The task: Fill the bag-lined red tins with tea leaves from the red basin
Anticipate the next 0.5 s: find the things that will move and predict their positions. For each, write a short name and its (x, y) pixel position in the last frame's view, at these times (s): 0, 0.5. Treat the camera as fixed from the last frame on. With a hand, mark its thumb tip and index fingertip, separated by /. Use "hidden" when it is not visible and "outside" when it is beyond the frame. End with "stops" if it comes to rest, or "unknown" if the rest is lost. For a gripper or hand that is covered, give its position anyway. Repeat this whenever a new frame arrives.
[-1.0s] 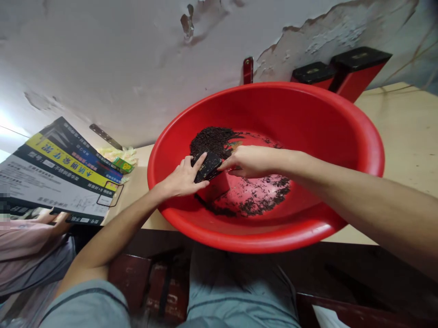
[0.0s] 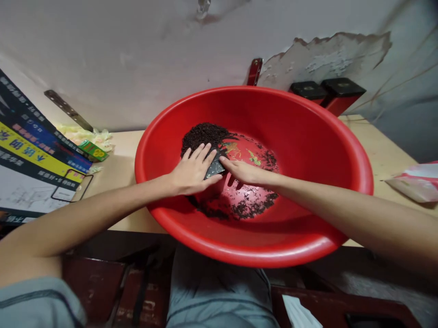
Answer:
left hand: (221, 177)/(216, 150) (215, 184)/(215, 153)

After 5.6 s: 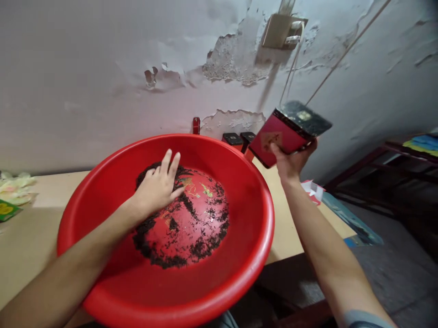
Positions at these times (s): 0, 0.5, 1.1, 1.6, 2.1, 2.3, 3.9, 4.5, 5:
red square tea tin: (279, 139) (259, 163) hidden hidden hidden hidden hidden hidden hidden
black square tin lid: (305, 118) (263, 153) (250, 152) (248, 151) (246, 150) (245, 149) (250, 159) stops
pile of dark tea leaves: (146, 177) (146, 177) (146, 177) (146, 177) (146, 177) (146, 177) hidden (156, 242) (160, 253)
left hand: (185, 190)/(180, 158) (172, 214)/(175, 191) (172, 218)/(177, 195) (174, 229)/(181, 208) (176, 233)/(186, 212) (176, 233)/(183, 209) (137, 175)/(133, 173) (146, 177)/(148, 171) (143, 180)/(145, 174)
right hand: (269, 144)/(307, 130) (260, 160)/(262, 157) (250, 149)/(264, 139) (239, 156)/(238, 148) (239, 152)/(236, 151) (241, 152)/(246, 145) unknown

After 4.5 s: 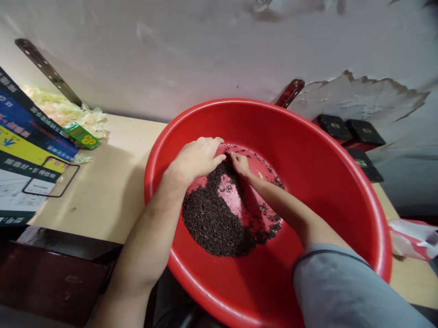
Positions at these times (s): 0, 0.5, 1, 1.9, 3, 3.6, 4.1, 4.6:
pile of dark tea leaves: (212, 220) (219, 235) (213, 226) (216, 228) (223, 228) stops
left hand: (223, 156)/(221, 146) (215, 157)/(214, 147) (214, 157)/(214, 146) (215, 161)/(214, 151) (217, 164)/(215, 155) (215, 167)/(212, 157) stops
right hand: (229, 153)/(225, 160) (201, 207)/(195, 218) (195, 160)/(191, 157) (236, 159)/(239, 153) (257, 200)/(262, 201) (259, 179)/(261, 167) (215, 157)/(215, 148) (249, 170)/(256, 161)

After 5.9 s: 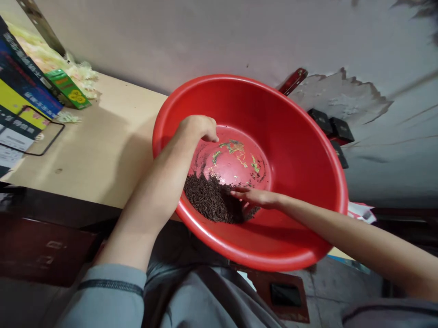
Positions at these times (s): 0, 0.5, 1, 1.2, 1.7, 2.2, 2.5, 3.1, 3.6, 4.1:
pile of dark tea leaves: (214, 199) (213, 204) (219, 210) stops
left hand: (216, 144)/(213, 133) (221, 180)/(225, 169) unknown
right hand: (231, 190)/(229, 193) (221, 211)/(208, 196) (225, 213)/(209, 202) (223, 214)/(211, 204) (222, 211)/(210, 205) (223, 207)/(215, 209) (224, 213)/(208, 205) (224, 203)/(212, 204) (221, 214)/(214, 210) (224, 209)/(218, 208)

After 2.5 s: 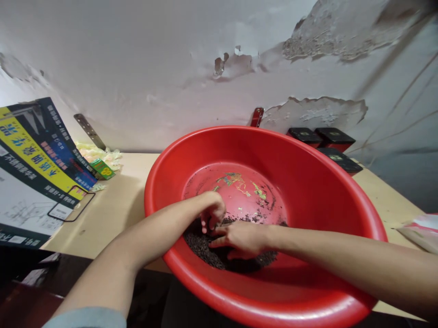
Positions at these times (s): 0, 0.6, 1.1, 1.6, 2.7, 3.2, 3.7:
left hand: (215, 245)/(218, 244) (218, 240)/(218, 238) (213, 240)/(217, 236) (215, 226)/(219, 228) (219, 236)/(227, 224) (222, 237)/(222, 228) (215, 239)/(217, 231)
right hand: (229, 255)/(210, 247) (225, 241)/(213, 245) (227, 257)/(220, 254) (225, 249)/(220, 249) (222, 234)/(222, 230) (217, 235)/(221, 230) (222, 236)/(211, 227)

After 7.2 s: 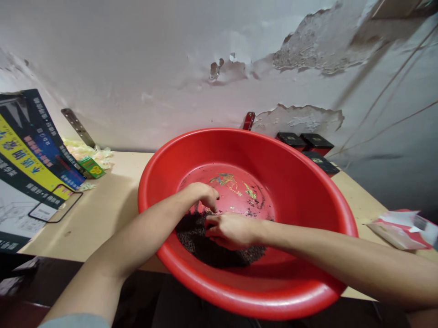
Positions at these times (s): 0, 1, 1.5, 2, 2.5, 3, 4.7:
right hand: (213, 240)/(209, 239) (216, 230)/(213, 231) (219, 235)/(218, 240) (217, 259)/(198, 242) (220, 253)/(213, 251) (210, 244)/(213, 245) (216, 250)/(211, 251)

